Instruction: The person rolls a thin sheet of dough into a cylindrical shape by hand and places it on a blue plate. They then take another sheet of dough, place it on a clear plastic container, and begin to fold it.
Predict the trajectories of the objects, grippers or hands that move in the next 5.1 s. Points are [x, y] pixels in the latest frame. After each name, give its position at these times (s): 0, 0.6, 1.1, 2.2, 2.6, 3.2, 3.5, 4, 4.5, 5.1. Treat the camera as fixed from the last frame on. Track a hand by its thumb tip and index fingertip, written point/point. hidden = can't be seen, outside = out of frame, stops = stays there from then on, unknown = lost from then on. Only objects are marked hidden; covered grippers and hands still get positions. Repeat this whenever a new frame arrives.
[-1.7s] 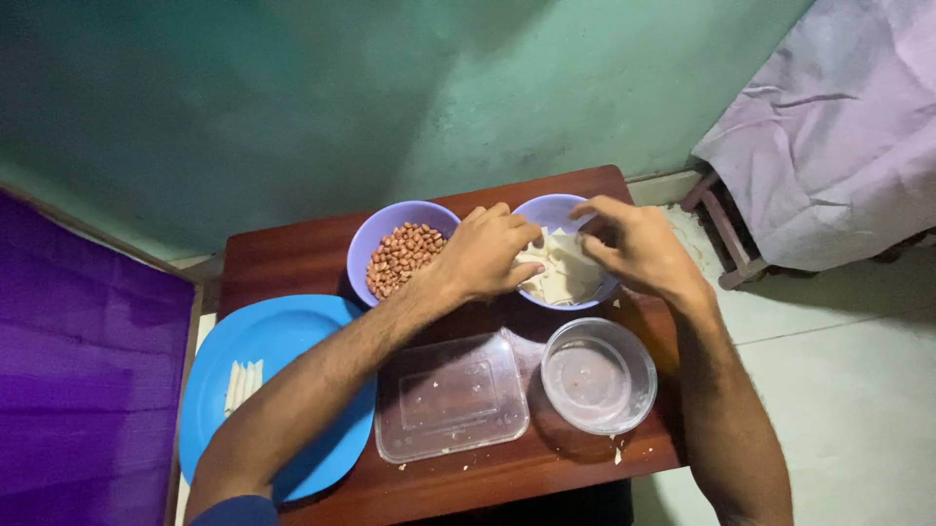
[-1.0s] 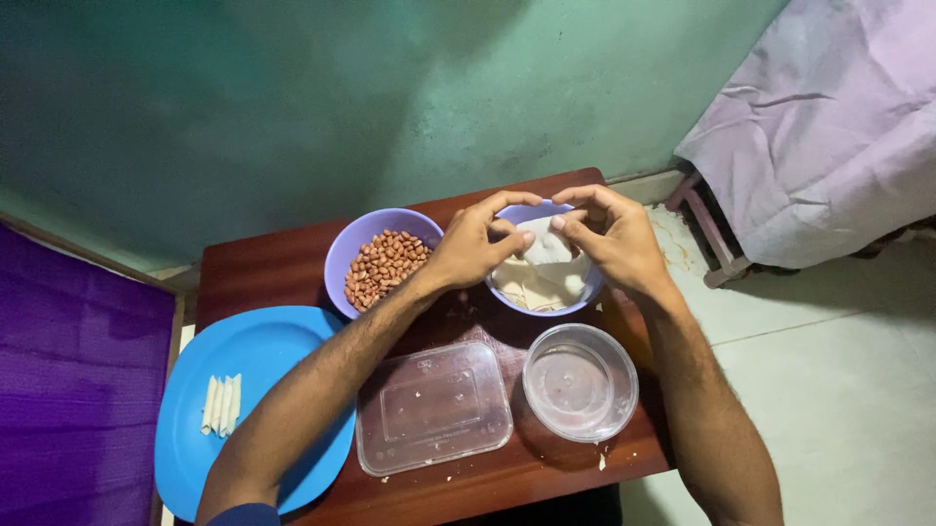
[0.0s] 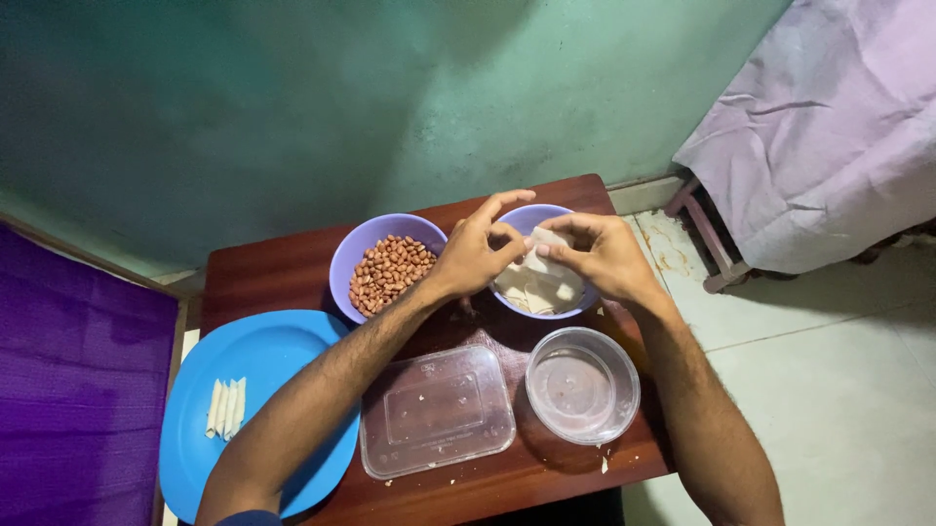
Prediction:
thin square dough sheet: [543, 248] [538, 237] [540, 234] [503, 246] [448, 314] [413, 412] [416, 416] [415, 411] [417, 408] [421, 405]
left hand: [530, 246]/[534, 193] [515, 233]/[513, 182] [527, 247]/[521, 183] [488, 270]/[493, 245] [439, 352]/[441, 327] [393, 425]/[397, 427] [409, 434]/[405, 430] [414, 440]/[410, 423] [424, 441]/[412, 424] [427, 446]/[415, 421]
right hand: [540, 251]/[536, 227] [545, 240]/[544, 221] [549, 232]/[545, 220] [529, 266]/[511, 246] [470, 336]/[451, 317] [454, 427]/[432, 418] [443, 444]/[427, 420] [445, 437]/[430, 415] [444, 441]/[430, 419] [455, 443]/[443, 419]

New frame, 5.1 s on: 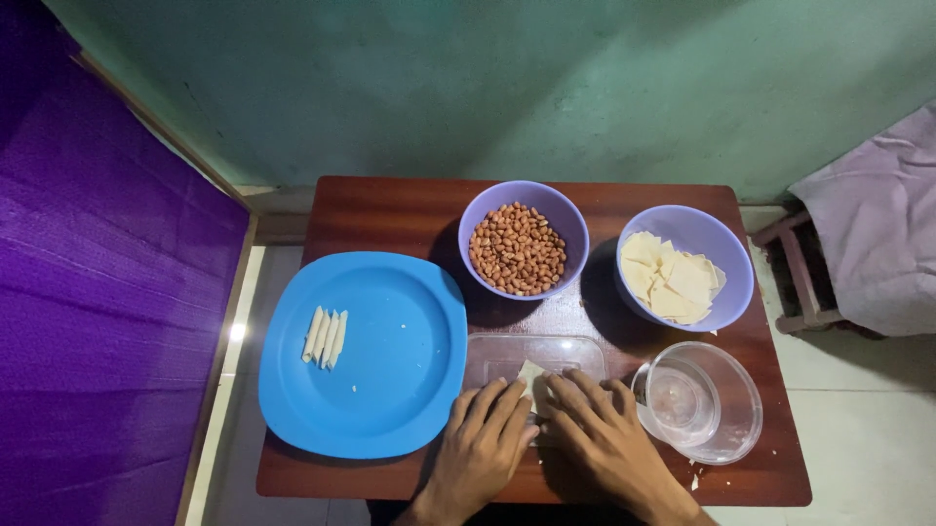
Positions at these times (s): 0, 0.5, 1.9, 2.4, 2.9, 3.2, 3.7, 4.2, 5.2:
thin square dough sheet: [531, 383] [531, 384] [553, 434] [558, 430] [563, 432] [559, 424] [554, 429] [552, 436] [545, 424]
left hand: [538, 425]/[529, 398] [539, 421]/[530, 402] [556, 433]/[552, 425] [552, 426]/[553, 427] [567, 436]/[558, 438] [554, 424]/[564, 416] [550, 422]/[555, 419] [545, 429]/[555, 401] [530, 411]/[534, 390]
right hand: [557, 428]/[548, 401] [557, 429]/[548, 403] [569, 460]/[573, 418] [579, 435]/[571, 423] [587, 438]/[576, 446] [583, 435]/[575, 429] [585, 452]/[571, 427] [568, 434]/[567, 421] [569, 421]/[569, 408]

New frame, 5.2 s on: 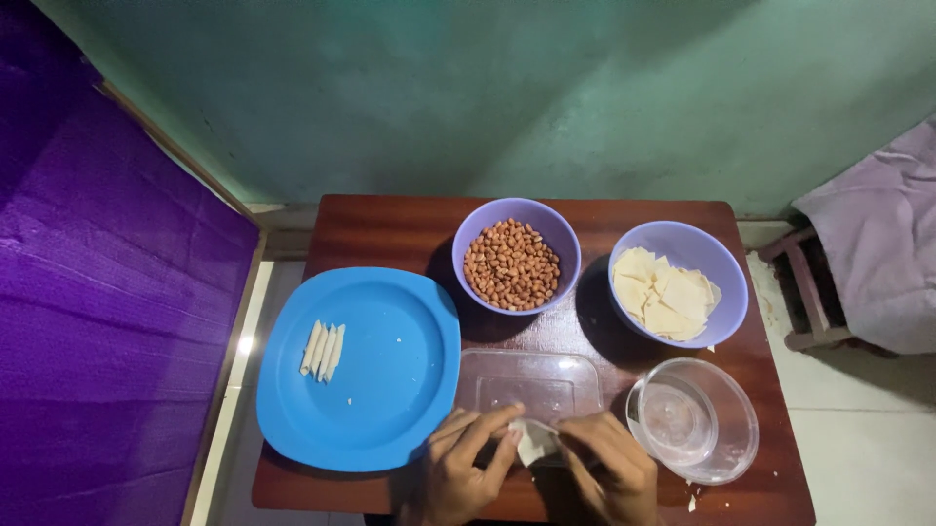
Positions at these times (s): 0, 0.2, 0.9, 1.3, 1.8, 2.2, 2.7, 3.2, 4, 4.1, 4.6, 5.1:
thin square dough sheet: [535, 441] [530, 418] [529, 404] stops
left hand: [516, 427]/[520, 406] [514, 418]/[515, 401] [536, 441]/[524, 420] [507, 442]/[520, 427] [530, 466]/[524, 465] outside/[529, 518] [488, 269]/[483, 256] [496, 263]/[502, 253] [509, 255]/[507, 247] [508, 254]/[509, 247] [502, 244]/[500, 231] [502, 241]/[498, 230]
right hand: [556, 438]/[557, 425] [542, 428]/[551, 421] [547, 455]/[541, 412] [591, 404]/[566, 368] [484, 267]/[471, 254] [524, 243]/[519, 249] [520, 245]/[510, 236] [533, 244]/[519, 226] [538, 250]/[534, 243] [539, 249]/[534, 246] [526, 269]/[535, 260] [536, 250]/[527, 239]

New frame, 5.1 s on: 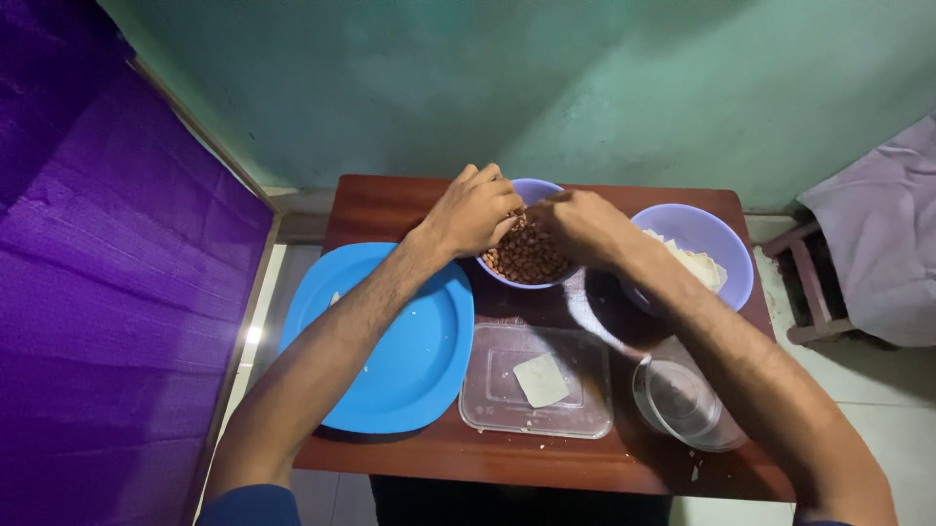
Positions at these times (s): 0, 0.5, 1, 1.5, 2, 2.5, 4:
left hand: [514, 221]/[511, 210] [507, 220]/[506, 215] [492, 214]/[497, 210] [491, 221]/[494, 211] [490, 221]/[494, 212] [504, 265]/[499, 218] [508, 225]/[523, 187]
right hand: [547, 230]/[538, 220] [540, 223]/[534, 219] [520, 269]/[503, 242] [528, 221]/[512, 215] [528, 212]/[513, 207] [543, 252]/[526, 224] [532, 223]/[524, 211]

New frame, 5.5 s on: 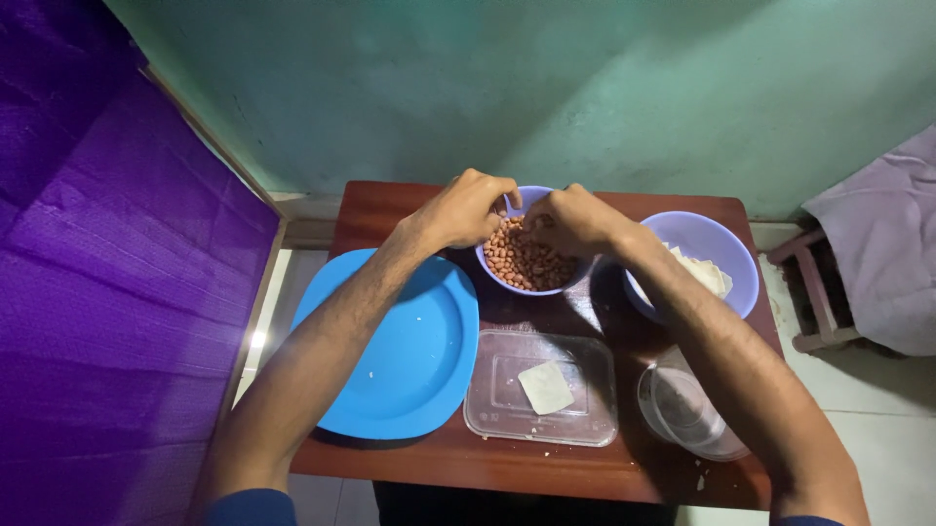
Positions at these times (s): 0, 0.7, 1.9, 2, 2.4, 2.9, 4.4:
left hand: [496, 218]/[511, 208] [514, 255]/[517, 228] [526, 241]/[526, 231] [526, 245]/[525, 234] [524, 240]/[522, 238] [519, 246]/[522, 241] [508, 269]/[534, 206]
right hand: [539, 233]/[523, 229] [538, 222]/[532, 218] [552, 237]/[542, 221] [548, 236]/[538, 221] [547, 220]/[537, 217] [548, 224]/[529, 216] [551, 243]/[551, 219]

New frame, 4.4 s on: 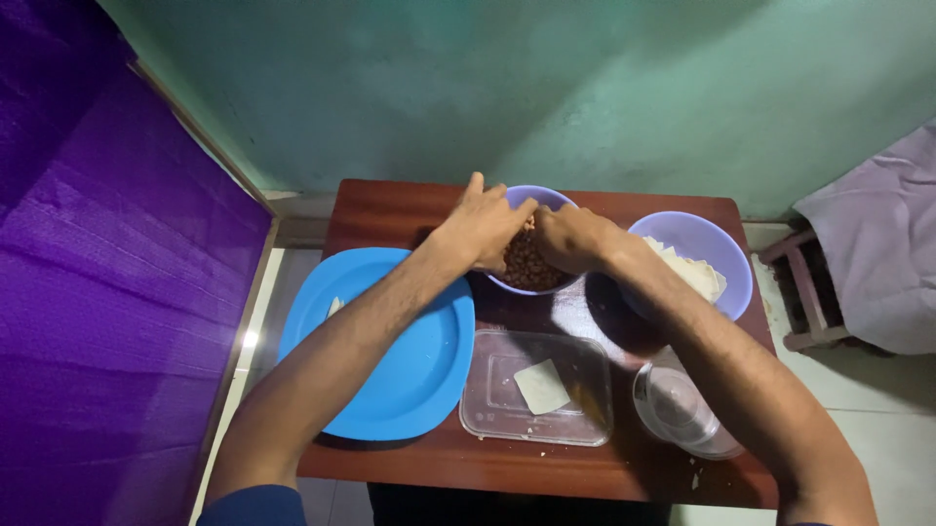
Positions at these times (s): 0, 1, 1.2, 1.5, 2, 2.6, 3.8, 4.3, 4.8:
left hand: [503, 268]/[529, 205] [518, 242]/[559, 159] [518, 244]/[557, 169] [518, 230]/[544, 187] [523, 237]/[485, 248] [554, 452]/[550, 402] [536, 428]/[527, 413] [533, 422]/[527, 410] [532, 424]/[527, 400]
right hand: [546, 242]/[546, 218] [535, 180]/[537, 185] [554, 225]/[551, 188] [553, 221]/[542, 210] [565, 204]/[554, 196] [572, 240]/[561, 234] [561, 419]/[560, 403] [542, 419]/[542, 405] [533, 428]/[536, 407]

